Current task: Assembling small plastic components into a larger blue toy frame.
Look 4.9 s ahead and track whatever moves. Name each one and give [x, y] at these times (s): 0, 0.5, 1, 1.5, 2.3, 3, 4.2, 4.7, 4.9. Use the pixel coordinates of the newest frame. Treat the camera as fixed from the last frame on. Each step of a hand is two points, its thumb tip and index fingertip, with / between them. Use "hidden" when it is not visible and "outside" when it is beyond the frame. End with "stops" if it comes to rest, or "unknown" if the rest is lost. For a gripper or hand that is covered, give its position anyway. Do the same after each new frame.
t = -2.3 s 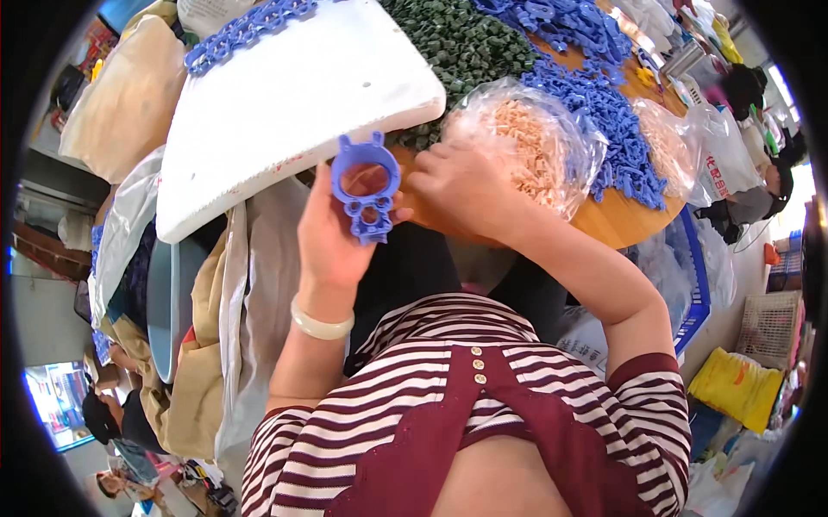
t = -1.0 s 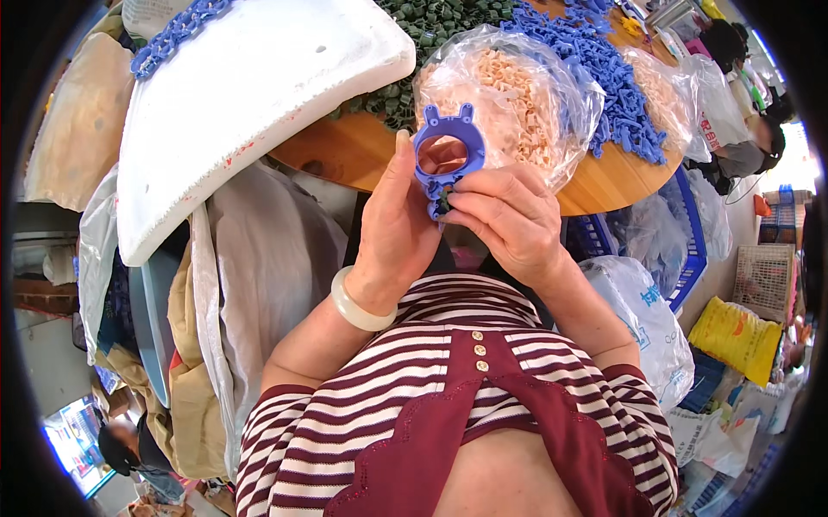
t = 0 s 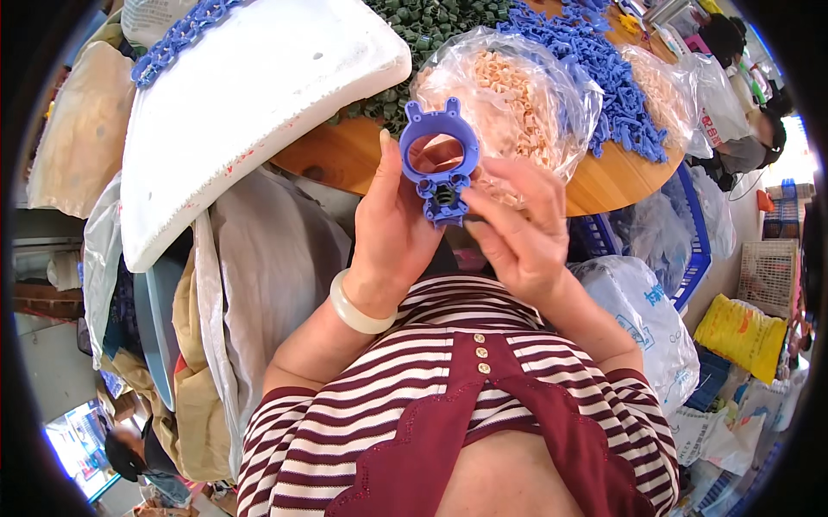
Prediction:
blue ring-shaped toy frame: [440, 168] [426, 172] [457, 174] [468, 179] [504, 178] [506, 179] stops
dark green plastic insert: [444, 198] [429, 204] [456, 201] [467, 206] [499, 207] [500, 207] [503, 201] hidden hidden
small peach plastic peg: hidden hidden hidden [547, 127] [545, 180] [530, 186] [516, 212] [502, 194] [498, 199]
left hand: [377, 140]/[442, 131] [358, 136]/[433, 130] [399, 136]/[465, 137] [409, 135]/[479, 137] [456, 130]/[521, 144] [461, 131]/[522, 147] [462, 129]/[516, 140] [465, 137]/[519, 146] [465, 136]/[519, 145]
right hand: [476, 221]/[473, 194] [624, 160]/[623, 149] [545, 141]/[544, 124] [557, 118]/[541, 109] [556, 184]/[548, 164] [546, 186]/[540, 173] [525, 227]/[528, 212] [513, 204]/[520, 191] [509, 212]/[517, 199]

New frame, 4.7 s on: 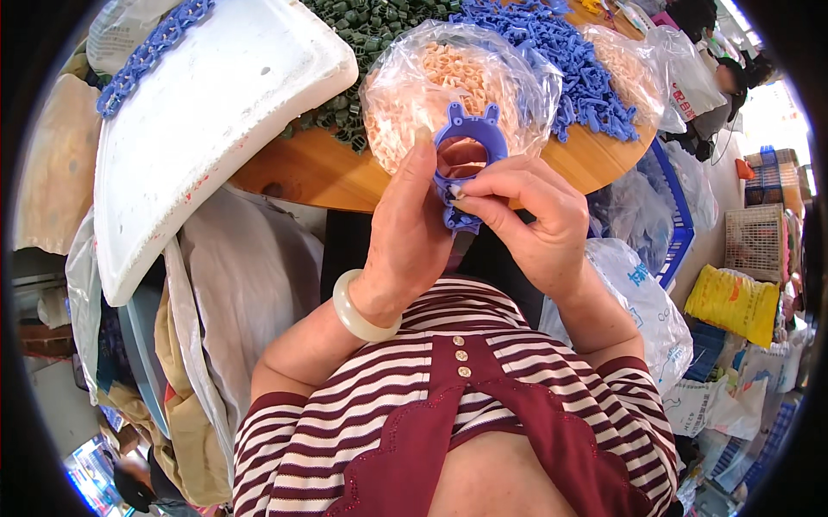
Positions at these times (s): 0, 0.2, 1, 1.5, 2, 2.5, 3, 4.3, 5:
blue ring-shaped toy frame: [464, 171] [463, 170] [470, 171] [474, 170] [470, 166] [463, 160] [473, 154] [517, 180] [513, 182]
dark green plastic insert: hidden hidden hidden hidden [472, 197] [468, 194] [476, 185] [510, 209] [509, 210]
small peach plastic peg: [457, 191] [453, 197] [457, 199] [457, 194] [457, 189] [450, 183] [458, 173] [498, 195] [497, 197]
small peach plastic peg: hidden hidden hidden hidden hidden hidden hidden [556, 196] [529, 199]
left hand: [412, 137]/[471, 139] [412, 137]/[471, 138] [421, 150]/[469, 132] [429, 148]/[471, 126] [414, 131]/[479, 131] [397, 120]/[471, 118] [414, 111]/[479, 117] [466, 129]/[527, 144] [469, 130]/[526, 147]
right hand: [470, 201]/[475, 187] [467, 210]/[473, 195] [470, 217]/[479, 200] [470, 208]/[479, 195] [484, 204]/[490, 181] [621, 107]/[617, 87] [640, 80]/[643, 83] [571, 195]/[559, 178] [555, 209]/[541, 200]

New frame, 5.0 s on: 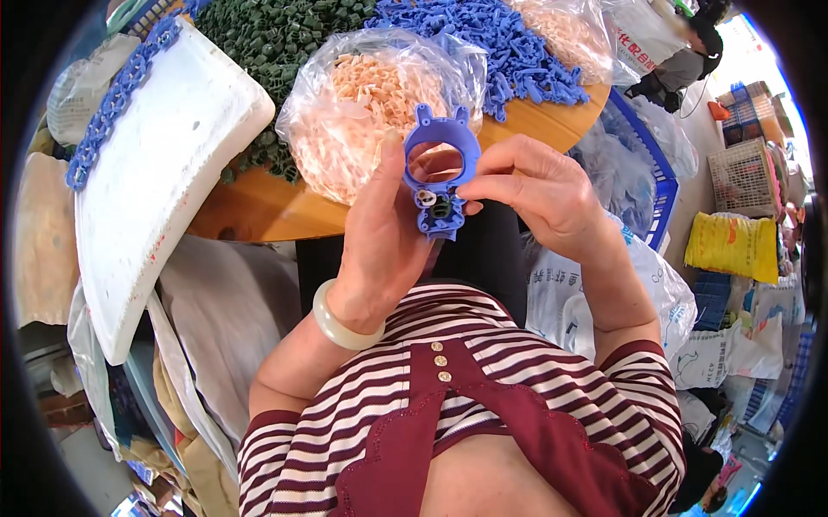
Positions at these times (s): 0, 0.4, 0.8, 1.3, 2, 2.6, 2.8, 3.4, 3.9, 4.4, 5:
small peach plastic peg: [426, 198] [428, 204] [433, 207] [438, 208] [433, 203] [433, 205] [431, 205] [431, 206] [430, 208] [438, 211] [439, 207]
left hand: [380, 137]/[448, 138] [390, 142]/[452, 144] [396, 147]/[449, 145] [398, 153]/[450, 148] [392, 147]/[442, 139] [393, 152]/[441, 139] [386, 154]/[436, 136] [389, 152]/[436, 137] [388, 153]/[439, 138] [407, 164]/[439, 136] [397, 156]/[440, 134]
right hand: [492, 196]/[470, 191] [485, 214]/[471, 203] [495, 224]/[474, 207] [494, 231]/[467, 212] [472, 208]/[485, 186] [474, 201]/[477, 192] [474, 200]/[476, 188] [462, 206]/[474, 203] [466, 213]/[473, 208] [469, 209]/[479, 209] [465, 209]/[475, 192]

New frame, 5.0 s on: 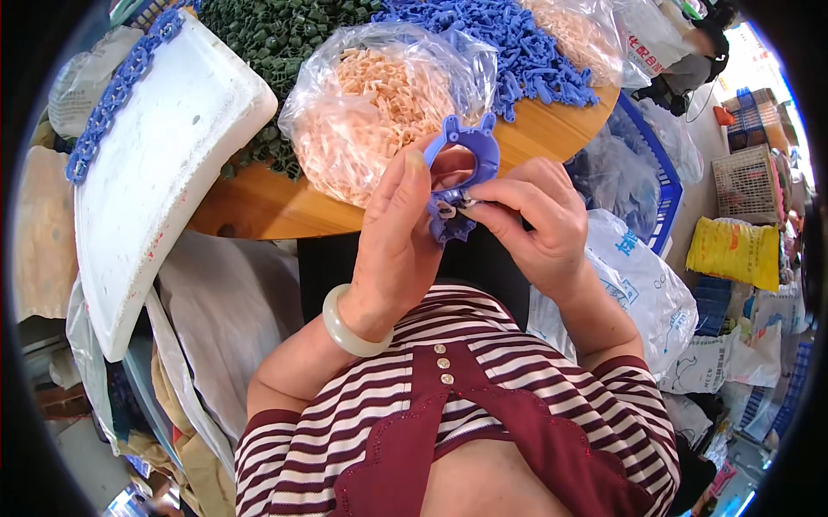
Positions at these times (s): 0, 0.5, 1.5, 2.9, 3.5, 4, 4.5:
blue ring-shaped toy frame: [457, 181] [454, 182] [442, 182] [444, 228] stops
dark green plastic insert: hidden [453, 217] [444, 217] [440, 256] stops
small peach plastic peg: [445, 209] [443, 209] [433, 208] [432, 234] [434, 236] [435, 238] [431, 230]
small peach plastic peg: [468, 202] [468, 198] [457, 194] [466, 254] [461, 254] stops
left hand: [404, 157]/[448, 134] [397, 158]/[446, 137] [385, 154]/[439, 144] [400, 155]/[476, 189] [409, 163]/[479, 191] [416, 168]/[474, 197] [410, 163]/[471, 194]
right hand: [472, 211]/[483, 195] [475, 208]/[478, 184] [468, 202]/[471, 185] [484, 244]/[480, 237] [493, 251]/[468, 242] [490, 253]/[473, 239] [482, 249]/[469, 231]

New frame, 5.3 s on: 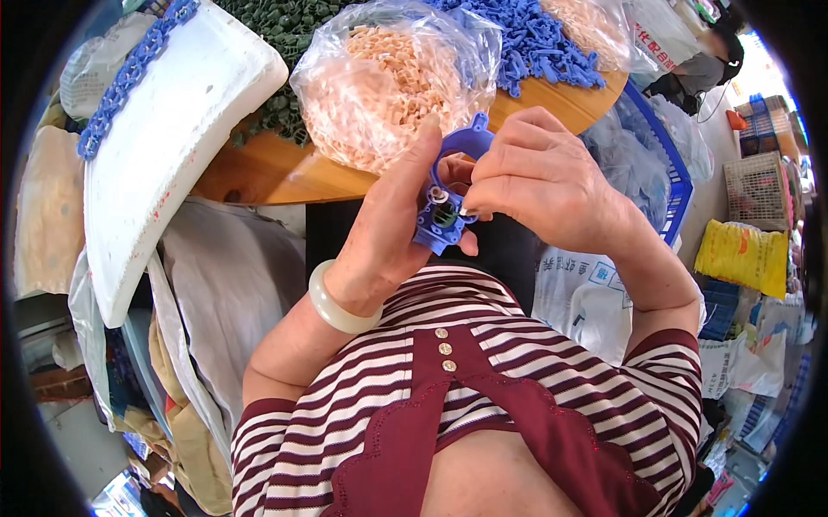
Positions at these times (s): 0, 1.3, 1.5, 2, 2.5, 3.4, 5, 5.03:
blue ring-shaped toy frame: [453, 187] [448, 168] [448, 169] [442, 163] [445, 167] [442, 173] [498, 153] [499, 153]
dark green plastic insert: [444, 215] [440, 204] [440, 204] [435, 199] [436, 202] [432, 202] hidden hidden
small peach plastic peg: [437, 195] [432, 189] [432, 190] [428, 186] [429, 187] [421, 186] hidden hidden
small peach plastic peg: [466, 211] [459, 190] [461, 191] [452, 184] [451, 188] [450, 194] hidden hidden
left hand: [418, 123]/[486, 155] [402, 123]/[451, 130] [406, 125]/[455, 125] [396, 123]/[440, 109] [410, 124]/[453, 123] [400, 121]/[458, 147] [467, 215]/[500, 164] [468, 214]/[501, 165]
right hand: [492, 209]/[483, 198] [467, 206]/[470, 176] [466, 203]/[470, 181] [464, 191]/[468, 177] [484, 203]/[470, 189] [481, 199]/[478, 179] [522, 110]/[494, 129] [522, 109]/[494, 130]

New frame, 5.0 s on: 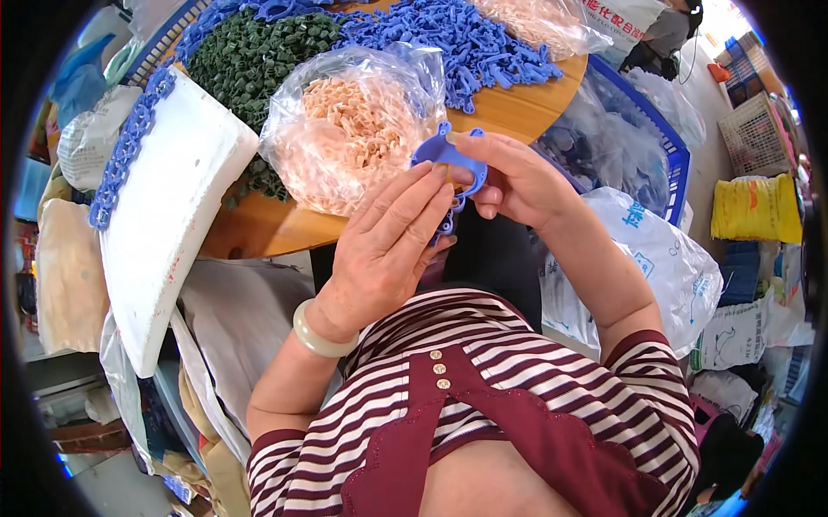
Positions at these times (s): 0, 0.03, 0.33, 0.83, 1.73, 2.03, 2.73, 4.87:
blue ring-shaped toy frame: [452, 176] [452, 176] [445, 169] [442, 150] [446, 158] [446, 157] [446, 158] [451, 164]
dark green plastic insert: hidden hidden hidden [410, 161] [418, 167] [420, 167] [425, 171] [438, 183]
small peach plastic peg: hidden hidden hidden [417, 141] [425, 149] [428, 149] [429, 152] hidden
small peach plastic peg: hidden hidden hidden [427, 170] [434, 179] [439, 178] [442, 183] hidden
small blue toy arm piece: hidden hidden hidden hidden [524, 102] [518, 161] [472, 197] [473, 198]
left hand: [436, 240]/[450, 188] [437, 239]/[451, 188] [433, 220]/[442, 177] [383, 151]/[410, 149] [393, 157]/[429, 156] [396, 156]/[431, 157] [401, 162]/[434, 158] [419, 180]/[440, 168]
right hand: [466, 129]/[446, 154] [467, 128]/[447, 154] [475, 124]/[449, 164] [473, 117]/[475, 101] [533, 97]/[520, 83] [525, 167]/[510, 143] [485, 207]/[483, 187] [475, 202]/[489, 186]

